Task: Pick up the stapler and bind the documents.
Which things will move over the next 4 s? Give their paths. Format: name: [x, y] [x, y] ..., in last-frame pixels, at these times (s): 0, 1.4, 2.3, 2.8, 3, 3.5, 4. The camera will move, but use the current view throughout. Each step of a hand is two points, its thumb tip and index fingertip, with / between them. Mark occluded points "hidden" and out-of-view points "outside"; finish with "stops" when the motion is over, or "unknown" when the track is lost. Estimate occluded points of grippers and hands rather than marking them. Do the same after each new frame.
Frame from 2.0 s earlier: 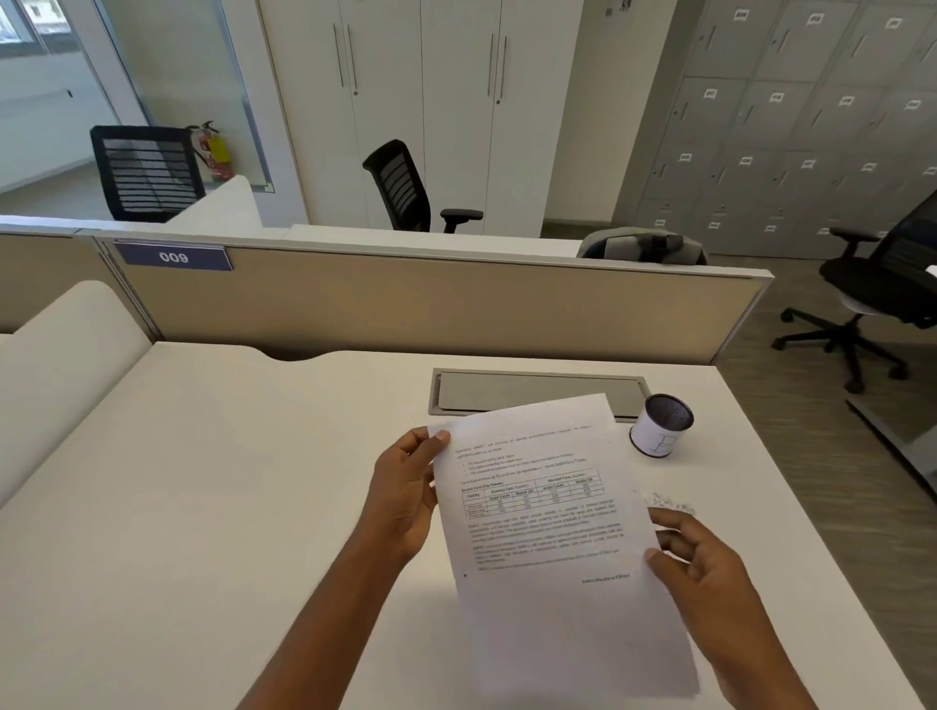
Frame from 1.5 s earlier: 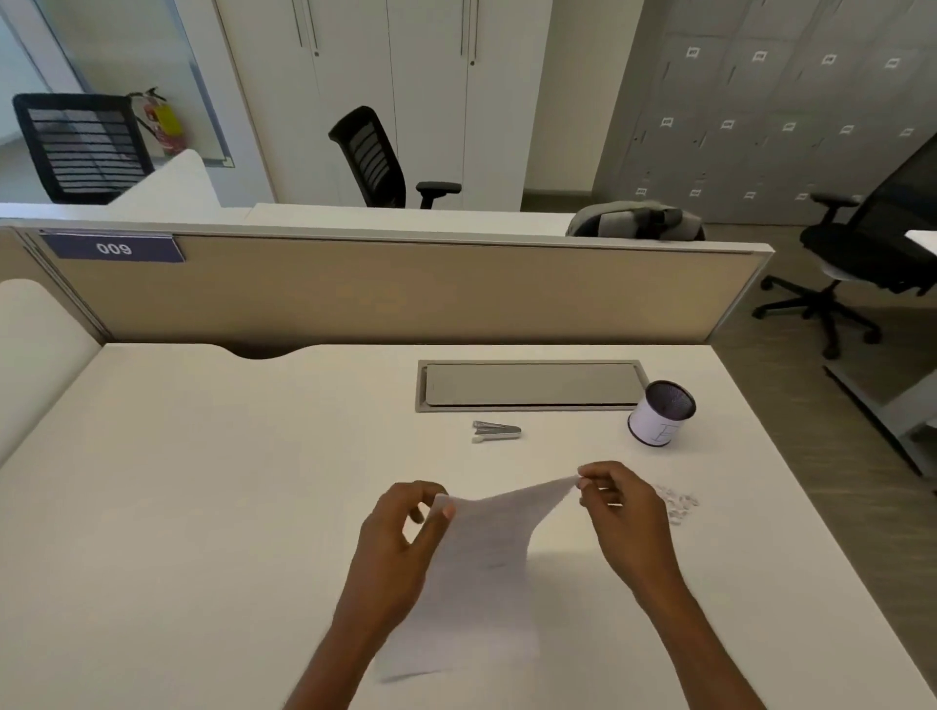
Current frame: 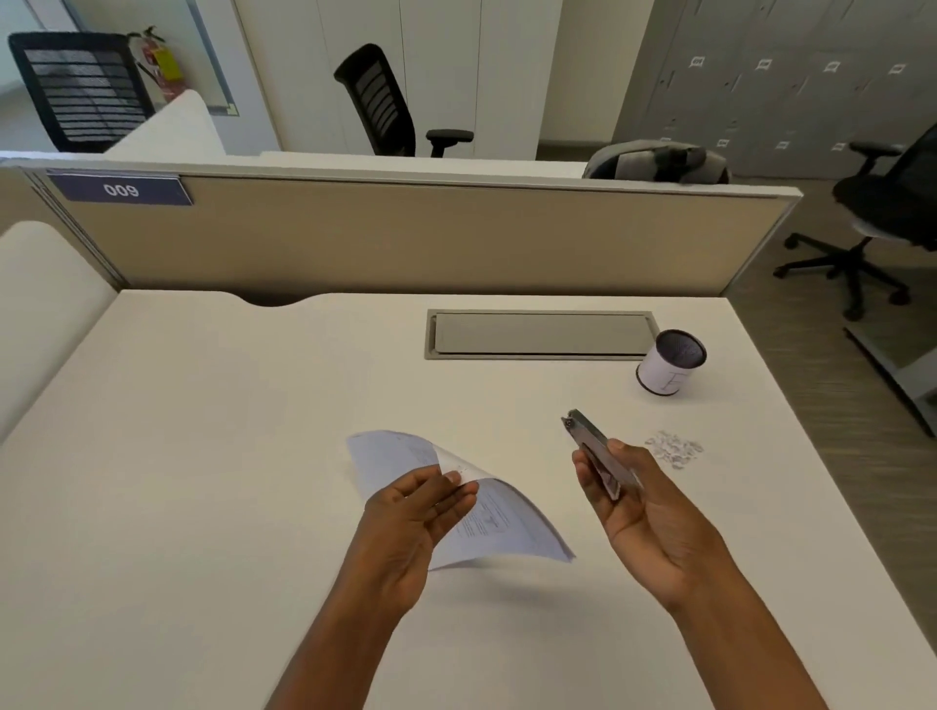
printed white paper documents: [476, 505] [522, 547] [511, 550] [516, 553] [519, 555] [570, 640] [508, 543]
small silver stapler: [600, 452] [607, 603] [615, 625] [628, 628] [628, 626] [636, 645] [639, 654]
left hand: [457, 479]/[461, 478] [543, 539]/[564, 533] [556, 562]/[590, 562] [562, 566]/[597, 563] [564, 565]/[600, 564] [566, 572]/[590, 565] [557, 563]/[586, 569]
right hand: [609, 446]/[593, 440] [614, 611]/[567, 591] [611, 619]/[568, 608] [627, 627]/[583, 627] [631, 624]/[581, 617] [628, 641]/[588, 626] [633, 646]/[592, 631]

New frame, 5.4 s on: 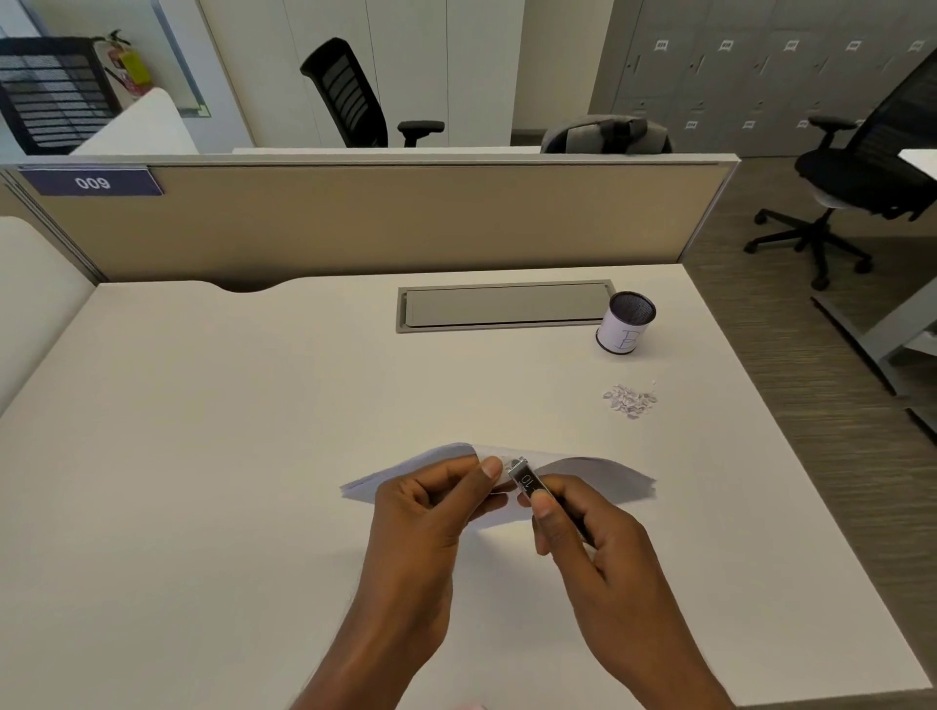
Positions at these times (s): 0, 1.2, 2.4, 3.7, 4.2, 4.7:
printed white paper documents: [490, 460] [469, 469] [521, 523] [497, 415] [487, 388] [498, 486]
small silver stapler: [536, 487] [552, 509] [569, 466] [515, 458] [501, 470] [515, 480]
left hand: [493, 462]/[510, 460] [502, 474]/[529, 484] [497, 461]/[512, 455] [469, 439]/[493, 439] [475, 425]/[493, 449] [467, 430]/[479, 463]
right hand: [545, 495]/[516, 504] [555, 489]/[510, 511] [547, 459]/[540, 449] [522, 466]/[494, 495] [510, 474]/[486, 485] [507, 480]/[489, 482]

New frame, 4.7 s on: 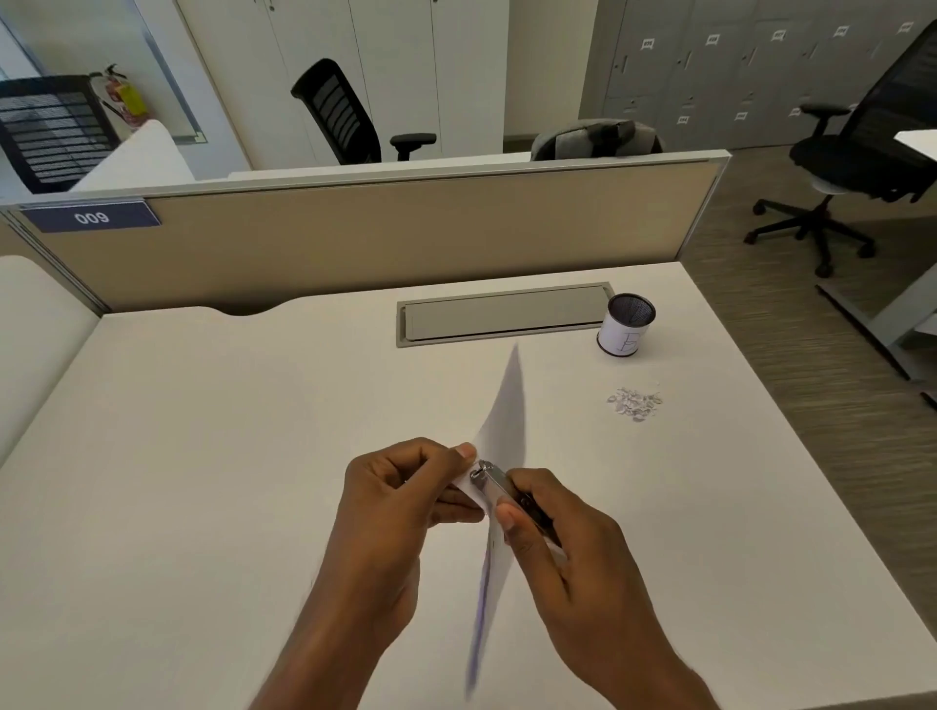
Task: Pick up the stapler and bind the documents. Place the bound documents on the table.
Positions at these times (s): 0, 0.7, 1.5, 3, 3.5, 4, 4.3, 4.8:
printed white paper documents: [498, 505] [483, 425] [467, 507] [429, 443] [447, 465] [491, 524] [491, 522] [489, 538]
small silver stapler: [511, 502] [499, 473] [516, 470] [493, 354] stops
left hand: [464, 449]/[477, 483] [463, 437]/[488, 461] [426, 435]/[444, 458] [400, 394]/[414, 411] [426, 403]/[450, 419] [465, 452]/[487, 464] [456, 475]/[488, 456] [489, 476]/[489, 470]
right hand: [505, 501]/[489, 502] [504, 478]/[483, 506] [513, 469]/[505, 467] [484, 351]/[482, 330] [454, 421]/[445, 410] [480, 453]/[483, 458] [493, 456]/[498, 458] [502, 471]/[489, 469]

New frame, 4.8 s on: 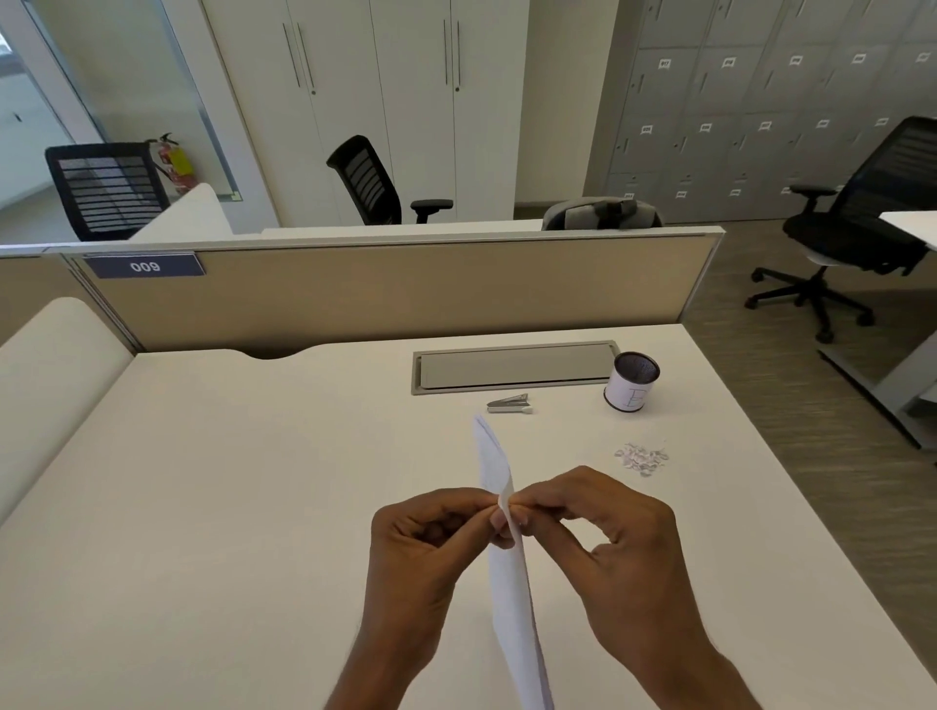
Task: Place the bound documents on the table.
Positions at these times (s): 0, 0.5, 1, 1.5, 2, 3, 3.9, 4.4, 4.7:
printed white paper documents: [509, 571] [512, 568] [502, 573] [512, 575] [520, 598] [586, 567] [656, 538] [592, 518] [511, 518]
left hand: [509, 513]/[509, 508] [509, 518]/[515, 514] [509, 513]/[512, 522] [515, 516]/[515, 521] [539, 540]/[537, 540] [607, 436]/[618, 439] [637, 435]/[642, 436] [613, 669]/[613, 624] unknown
right hand: [522, 506]/[511, 504] [528, 502]/[523, 518] [529, 519]/[522, 520] [528, 514]/[518, 527] [537, 529]/[528, 533] [658, 588]/[661, 585] [707, 594]/[722, 593] [631, 528]/[620, 540] [509, 527]/[513, 538]

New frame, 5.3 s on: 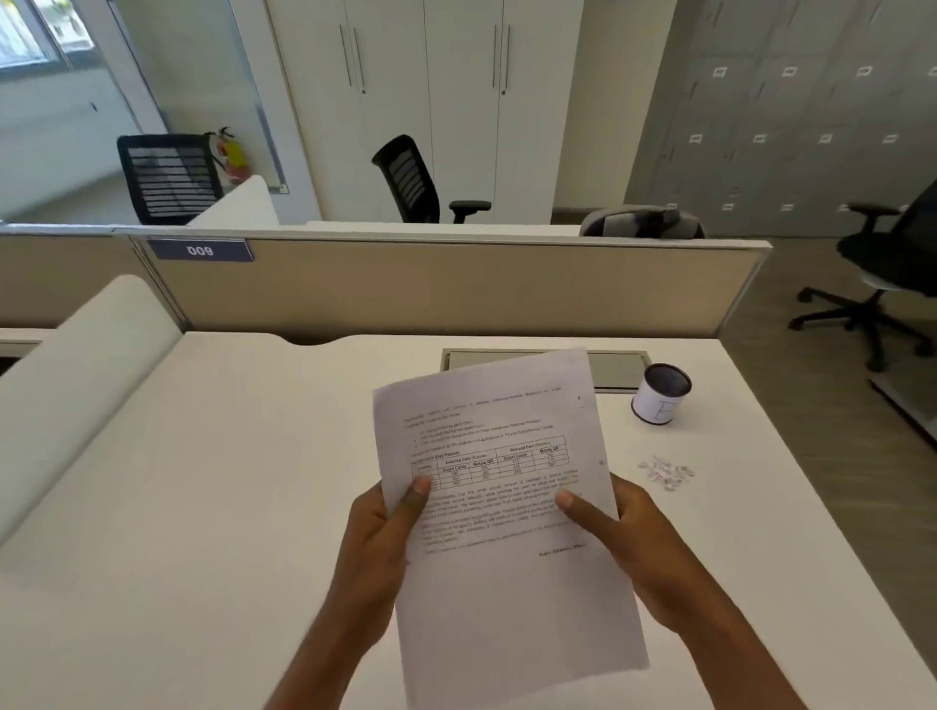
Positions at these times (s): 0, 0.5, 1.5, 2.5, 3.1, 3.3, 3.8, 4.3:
printed white paper documents: [509, 527] [517, 499] [505, 522] [475, 540] [473, 519] [466, 520] [459, 505] [455, 516]
small silver stapler: [535, 407] [535, 407] [535, 407] [535, 407] [533, 407] [532, 407] [504, 390] [503, 416]
left hand: [425, 480]/[448, 478] [458, 473]/[476, 465] [474, 513]/[476, 500] [432, 454]/[445, 470] [433, 446]/[445, 460] [433, 446]/[446, 458] [442, 434]/[457, 448] [454, 443]/[473, 442]
right hand: [557, 491]/[546, 468] [563, 505]/[560, 488] [529, 535]/[532, 521] [525, 511]/[527, 504] [549, 414]/[546, 389] [545, 412]/[539, 401] [484, 403]/[487, 389] [482, 433]/[484, 414]

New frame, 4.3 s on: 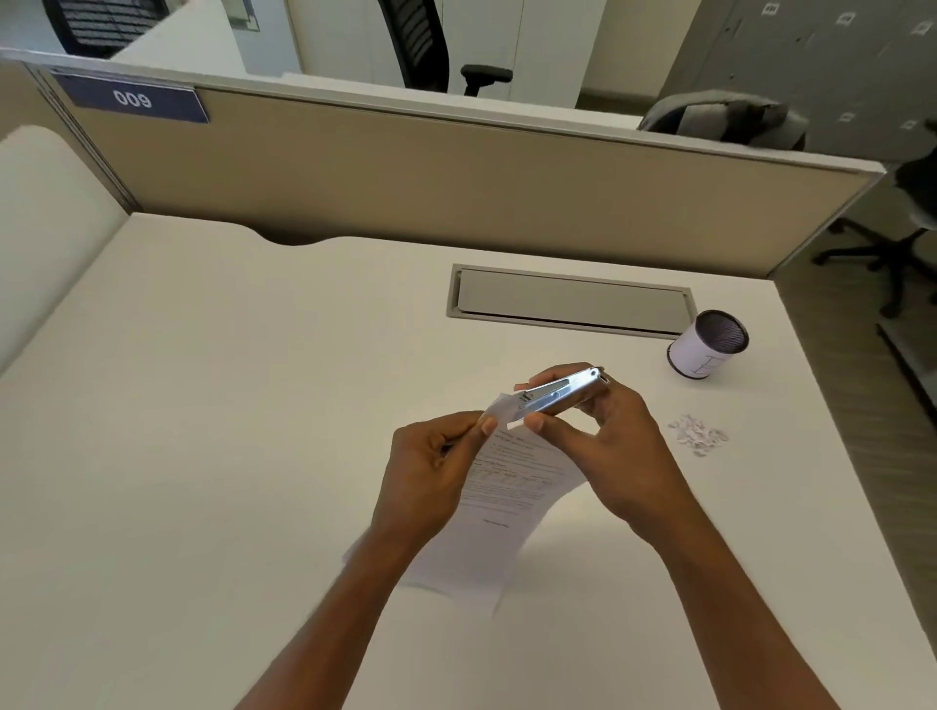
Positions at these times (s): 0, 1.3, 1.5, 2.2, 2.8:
printed white paper documents: [483, 512] [484, 535] [482, 520] [467, 482] [474, 468]
small silver stapler: [558, 395] [563, 419] [581, 391] [547, 337] [546, 339]
left hand: [485, 418]/[508, 418] [505, 439]/[519, 453] [485, 423]/[503, 446] [449, 382]/[465, 404] [446, 382]/[465, 398]
right hand: [528, 415]/[532, 390] [530, 424]/[527, 423] [553, 396]/[540, 382] [562, 349]/[551, 341] [546, 337]/[547, 327]

